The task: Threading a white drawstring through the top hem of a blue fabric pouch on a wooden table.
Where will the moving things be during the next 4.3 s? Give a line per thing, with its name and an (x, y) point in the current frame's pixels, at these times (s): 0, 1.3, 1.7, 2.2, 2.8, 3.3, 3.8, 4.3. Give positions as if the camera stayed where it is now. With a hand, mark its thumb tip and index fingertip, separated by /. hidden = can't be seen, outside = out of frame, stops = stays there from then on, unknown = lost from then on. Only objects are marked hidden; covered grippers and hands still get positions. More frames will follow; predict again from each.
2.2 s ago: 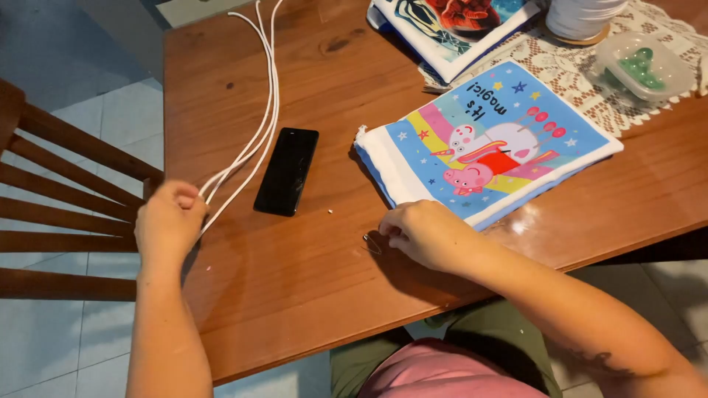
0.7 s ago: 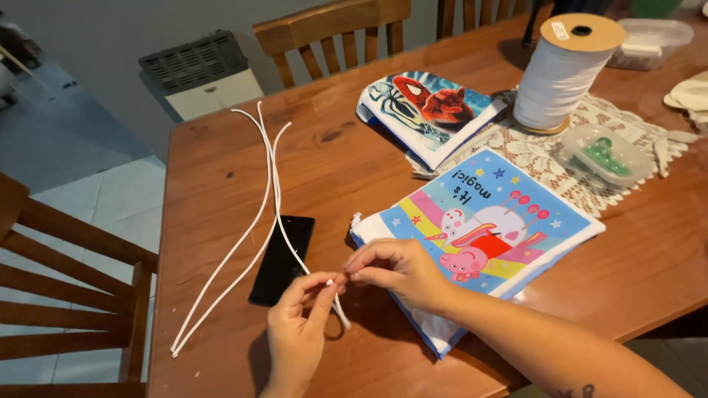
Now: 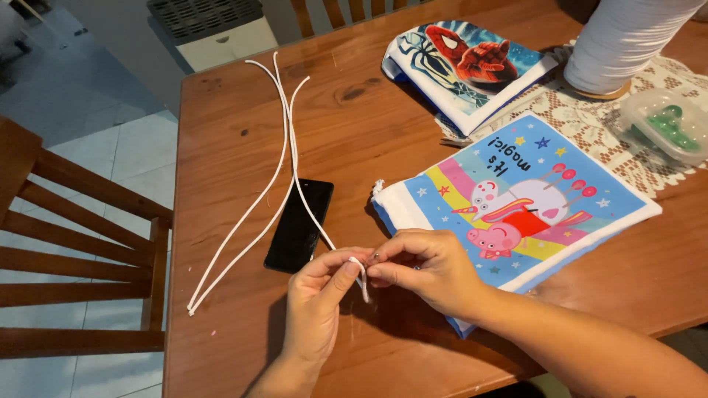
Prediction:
right hand: (371, 272)/(375, 268) (367, 274)/(377, 275) (366, 271)/(373, 276) (367, 276)/(367, 273) (371, 281)/(377, 282) (372, 280)/(378, 281) (371, 277)/(374, 276) (368, 285)/(373, 277)

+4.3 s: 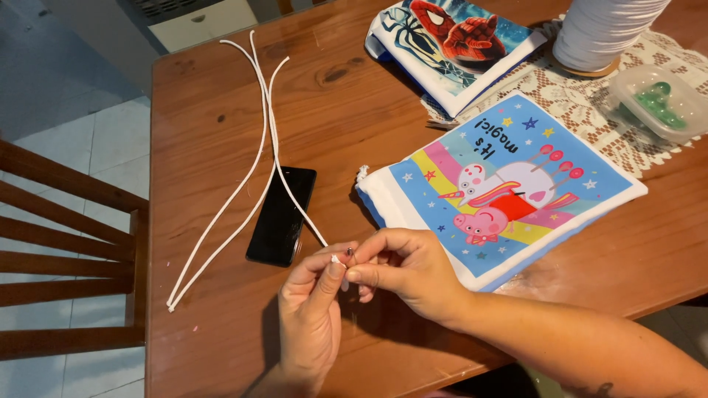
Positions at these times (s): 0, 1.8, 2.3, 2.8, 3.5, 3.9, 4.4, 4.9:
blue Peppa Pig fabric pouch: (502, 190) (502, 190) (502, 190) (502, 190) (514, 184) (440, 235) (368, 257) (400, 262)
white drawstring cord: (285, 186) (283, 188) (302, 205) (304, 196) (317, 202) (406, 75) (504, 97) (532, 90)
small metal safety pin: (350, 255) (334, 263) (376, 174) (396, 149) (408, 130) (420, 157) (456, 237) (420, 214)
right hand: (352, 276)/(357, 268) (355, 281)/(361, 251) (382, 187)/(377, 187) (402, 160)/(403, 163) (412, 139)/(421, 144) (510, 24)/(513, 32) (468, 229)/(459, 225) (476, 212)/(479, 215)

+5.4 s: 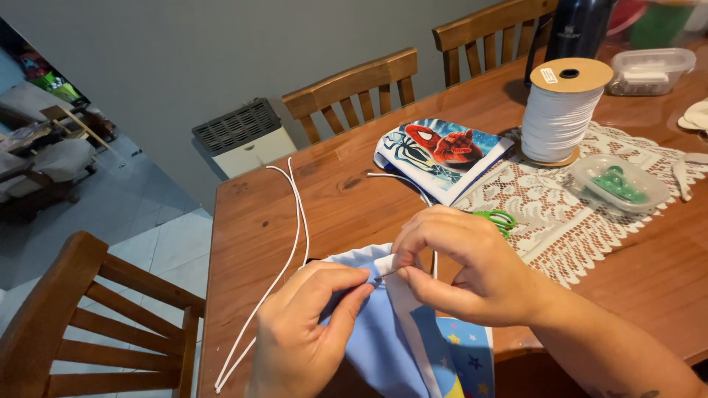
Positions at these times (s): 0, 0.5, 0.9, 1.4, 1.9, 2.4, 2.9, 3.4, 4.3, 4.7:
blue Peppa Pig fabric pouch: (398, 337) (397, 340) (401, 341) (416, 367) (429, 370) (438, 372) (433, 366) (431, 359) (424, 345) (413, 337)
white drawstring cord: (429, 203) (432, 203) (431, 205) (431, 220) (429, 225) (428, 229) (424, 229) (423, 225) (413, 202) (406, 199)
left hand: (366, 284)/(366, 278) (367, 285)/(364, 271) (369, 288)/(364, 285) (394, 334)/(379, 310) (397, 347)/(366, 306) (399, 342)/(381, 313) (394, 329)/(374, 306) (385, 316)/(382, 316) (370, 288)/(362, 305) (350, 275)/(350, 292)
right hand: (401, 266)/(406, 273) (391, 272)/(398, 274) (385, 279)/(386, 279) (405, 334)/(389, 300) (409, 344)/(389, 321) (417, 346)/(381, 328) (416, 333)/(387, 319) (417, 316)/(397, 307) (408, 265)/(398, 241) (417, 245)/(422, 215)

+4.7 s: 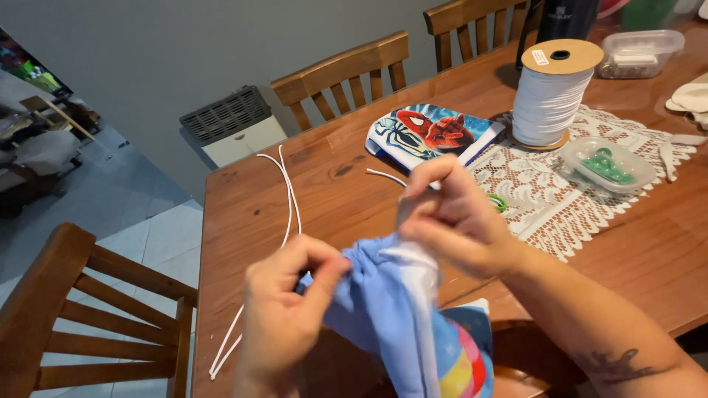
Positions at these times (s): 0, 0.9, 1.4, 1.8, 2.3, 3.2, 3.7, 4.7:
blue Peppa Pig fabric pouch: (407, 321) (414, 332) (416, 351) (416, 338) (415, 332) (418, 323) (442, 302) (432, 336)
white drawstring cord: (398, 181) (456, 288) (464, 323) (465, 309) (466, 301) (398, 193) (403, 193) (402, 203)
left hand: (343, 259)/(343, 276) (360, 265)/(358, 276) (391, 307)/(349, 277) (370, 284)/(366, 282) (361, 274)/(357, 281) (362, 276)/(355, 291) (345, 274)/(342, 286) (351, 269)/(350, 277)
right hand: (409, 228)/(415, 198) (389, 272)/(372, 262) (396, 315)/(365, 298) (388, 289)/(380, 281) (392, 277)/(383, 264) (411, 270)/(393, 244) (424, 197)/(412, 187) (376, 267)/(371, 265)

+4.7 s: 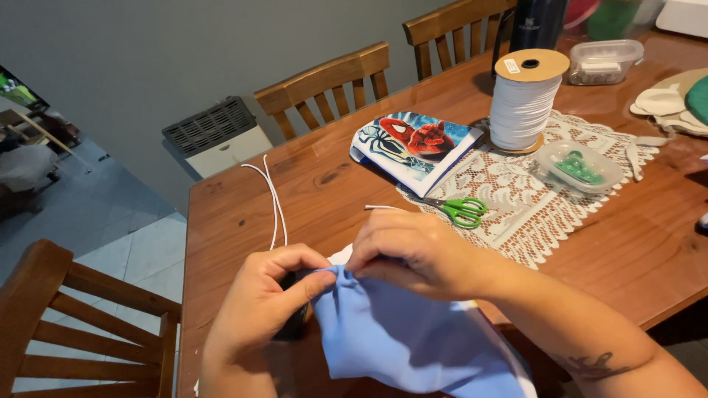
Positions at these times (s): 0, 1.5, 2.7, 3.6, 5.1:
blue Peppa Pig fabric pouch: (415, 337) (398, 335) (395, 349) (409, 296) (412, 341)
white drawstring cord: (382, 208) (441, 296) (389, 212) (385, 197) (369, 208)
left hand: (335, 275)/(334, 283) (321, 259)/(340, 275) (350, 280)/(330, 270) (268, 282)/(270, 292) (367, 284)/(346, 266)
right hand: (357, 272)/(353, 269) (370, 262)/(356, 258) (364, 279)/(345, 275) (449, 171)/(450, 161) (373, 287)/(358, 283)

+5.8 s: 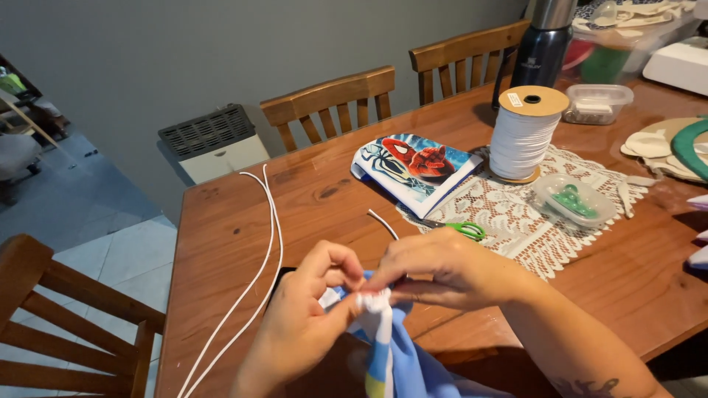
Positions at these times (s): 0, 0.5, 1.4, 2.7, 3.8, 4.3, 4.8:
blue Peppa Pig fabric pouch: (400, 354) (390, 330) (423, 358) (415, 358) (391, 355) (391, 359) (417, 330)
left hand: (364, 299)/(358, 281) (328, 282)/(322, 302) (360, 313)/(337, 295) (355, 302)/(337, 288) (346, 298)/(347, 300) (359, 301)/(362, 310) (302, 332)/(301, 336)
right hand: (388, 303)/(368, 294) (415, 260)/(394, 244) (387, 316)/(367, 300) (383, 297)/(359, 287) (382, 297)/(363, 286) (386, 307)/(360, 287) (545, 142)/(479, 173)

